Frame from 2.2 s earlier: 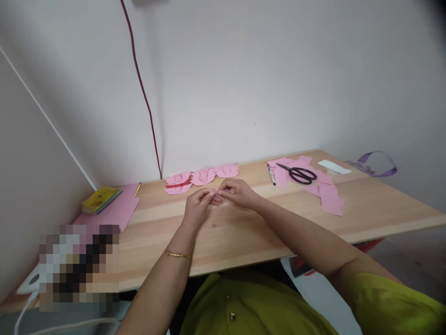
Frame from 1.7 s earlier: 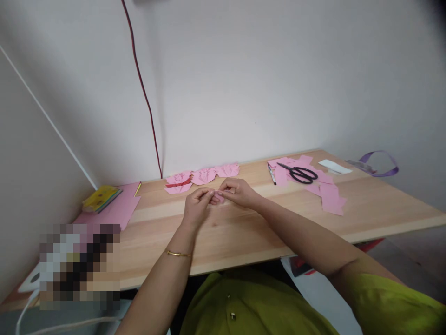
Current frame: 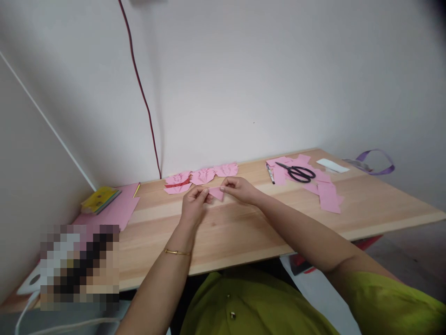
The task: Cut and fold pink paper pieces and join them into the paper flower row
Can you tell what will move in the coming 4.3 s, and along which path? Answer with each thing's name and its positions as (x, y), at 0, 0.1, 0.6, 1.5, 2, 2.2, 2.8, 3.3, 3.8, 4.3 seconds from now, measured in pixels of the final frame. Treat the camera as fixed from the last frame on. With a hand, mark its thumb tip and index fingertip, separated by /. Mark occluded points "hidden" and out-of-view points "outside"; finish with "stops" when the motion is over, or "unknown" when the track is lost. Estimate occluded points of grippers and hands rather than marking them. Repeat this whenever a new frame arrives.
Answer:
left hand: (210, 189)/(210, 192) (210, 189)/(210, 192) (210, 190)/(211, 192) (216, 197)/(217, 199) (213, 195)/(214, 198) (212, 194)/(212, 197) (206, 190)/(203, 195) (216, 195)/(215, 196) (206, 189)/(205, 195) (215, 195)/(212, 198)
right hand: (220, 188)/(224, 191) (220, 189)/(224, 191) (221, 189)/(226, 192) (219, 196)/(221, 198) (222, 197)/(224, 199) (223, 197)/(224, 198) (225, 193)/(226, 194) (218, 195)/(221, 199) (220, 191)/(224, 195) (225, 178)/(227, 186)

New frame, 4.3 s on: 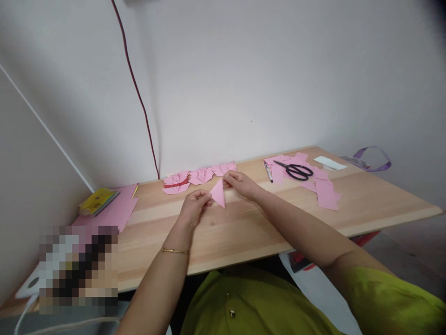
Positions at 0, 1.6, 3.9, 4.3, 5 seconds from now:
black scissors: (293, 170) (293, 170) (290, 163) (246, 194) (236, 210)
left hand: (213, 194)/(210, 197) (206, 188)/(204, 192) (209, 189)/(206, 192) (214, 193)/(210, 193) (217, 195)/(214, 198)
right hand: (223, 177)/(226, 185) (216, 191)/(219, 196) (293, 167)/(293, 159) (249, 207)/(242, 188) (242, 225)/(234, 205)

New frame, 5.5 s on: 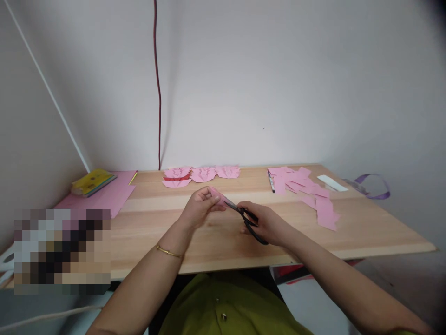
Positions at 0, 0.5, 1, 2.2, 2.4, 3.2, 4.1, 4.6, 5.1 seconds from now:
folded pink paper triangle: (217, 196) (218, 197) (218, 197) (222, 201) (223, 202) (225, 205) (227, 211) (216, 196) (220, 197)
black scissors: (245, 217) (247, 217) (245, 215) (242, 215) (240, 214) (241, 214) (251, 219) (303, 189) (248, 194)
left hand: (222, 197)/(218, 199) (222, 197)/(219, 198) (223, 198)/(221, 199) (225, 199)/(223, 201) (226, 200)/(224, 201) (224, 197)/(225, 202) (227, 202)/(224, 206) (212, 189)/(208, 193) (219, 195)/(215, 194)
right hand: (240, 230)/(238, 213) (240, 226)/(239, 215) (237, 227)/(237, 213) (235, 227)/(236, 214) (232, 225)/(233, 212) (233, 226)/(235, 213) (241, 223)/(242, 216) (306, 195)/(303, 187) (236, 200)/(241, 187)

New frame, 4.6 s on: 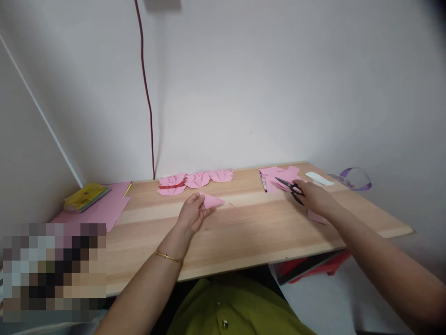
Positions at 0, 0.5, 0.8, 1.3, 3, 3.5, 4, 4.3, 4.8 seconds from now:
folded pink paper triangle: (211, 201) (215, 201) (214, 201) (201, 195) (211, 197) (212, 195) (211, 193) stops
black scissors: (293, 188) (239, 196) (249, 191) (297, 190) (307, 193) stops
left hand: (207, 194)/(203, 198) (214, 200)/(210, 199) (212, 198)/(206, 201) (198, 192)/(194, 195) (208, 195)/(202, 201) (205, 193)/(201, 197) (213, 199)/(209, 205) stops
right hand: (297, 193)/(294, 185) (230, 203)/(234, 190) (248, 194)/(247, 185) (298, 190)/(295, 191) (216, 192)/(219, 196) (223, 182)/(221, 192) (213, 197)/(216, 200) (218, 189)/(222, 196) (216, 196)/(215, 195)

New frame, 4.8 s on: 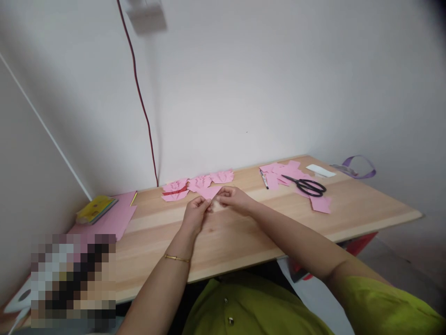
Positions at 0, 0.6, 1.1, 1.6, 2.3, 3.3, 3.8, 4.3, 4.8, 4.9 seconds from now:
left hand: (212, 200)/(210, 205) (214, 203)/(212, 208) (214, 202)/(210, 207) (215, 204)/(213, 206) (208, 202)/(206, 206) (215, 206)/(212, 208) (197, 196)/(194, 200) (215, 207)/(213, 210) (202, 200)/(199, 203) (202, 200)/(199, 203)
right hand: (216, 197)/(216, 197) (221, 199)/(221, 198) (218, 199)/(218, 198) (216, 201)/(218, 203) (215, 205)/(212, 208) (216, 204)/(212, 205) (217, 204)/(211, 204) (216, 207)/(210, 209) (215, 205)/(208, 204) (215, 205)/(208, 203)

